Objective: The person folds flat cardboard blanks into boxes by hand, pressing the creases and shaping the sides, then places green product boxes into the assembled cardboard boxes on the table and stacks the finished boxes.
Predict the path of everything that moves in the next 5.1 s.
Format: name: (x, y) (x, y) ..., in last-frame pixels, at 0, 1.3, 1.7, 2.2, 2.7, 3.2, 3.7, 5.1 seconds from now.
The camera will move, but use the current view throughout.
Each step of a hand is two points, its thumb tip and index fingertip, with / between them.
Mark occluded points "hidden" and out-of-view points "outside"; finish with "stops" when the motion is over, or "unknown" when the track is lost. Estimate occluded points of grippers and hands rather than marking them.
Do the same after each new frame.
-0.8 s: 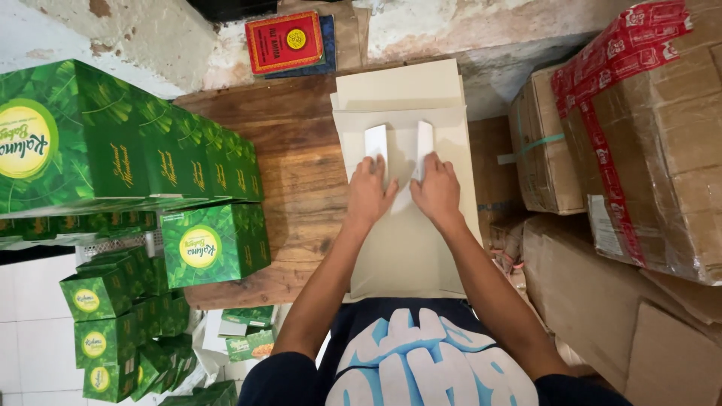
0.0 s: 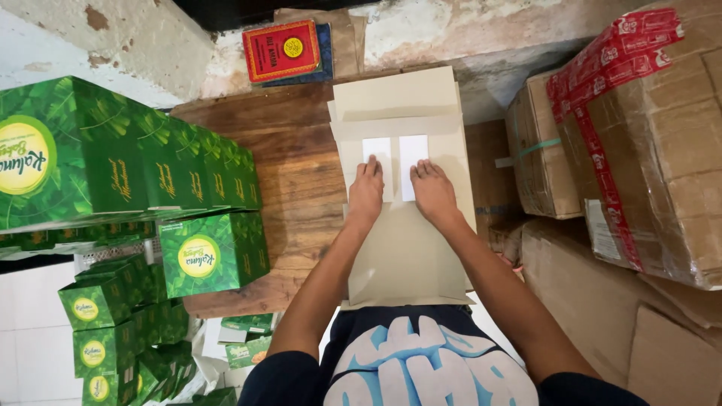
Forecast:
left hand: (380, 186)/(376, 164) (378, 185)/(376, 150) (378, 185)/(381, 149) (394, 188)/(383, 149) (389, 176)/(370, 152) (356, 166)/(346, 159) (344, 121)/(334, 118) (371, 128)/(372, 114)
right hand: (420, 182)/(412, 168) (434, 188)/(423, 145) (430, 187)/(423, 145) (417, 189)/(423, 145) (424, 167)/(434, 150) (448, 166)/(462, 155) (448, 108)/(458, 104) (411, 129)/(405, 120)

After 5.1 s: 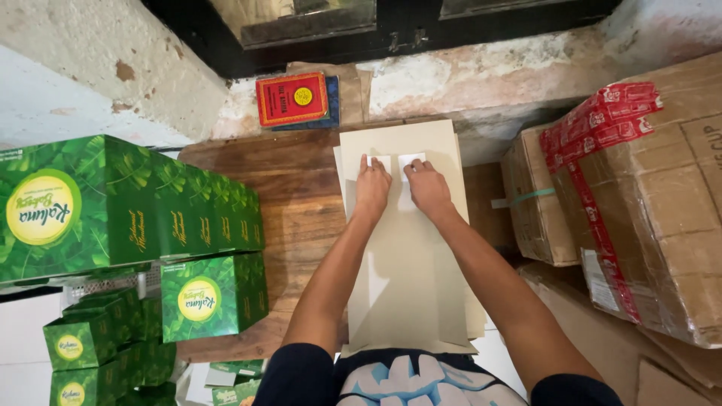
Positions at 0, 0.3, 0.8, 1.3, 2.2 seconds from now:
left hand: (377, 179)/(377, 165) (377, 176)/(376, 165) (387, 175)/(379, 167) (381, 176)/(372, 155) (359, 292)/(347, 271)
right hand: (415, 181)/(409, 173) (406, 176)/(407, 167) (393, 181)/(407, 162) (440, 160)/(445, 153) (448, 271)/(462, 248)

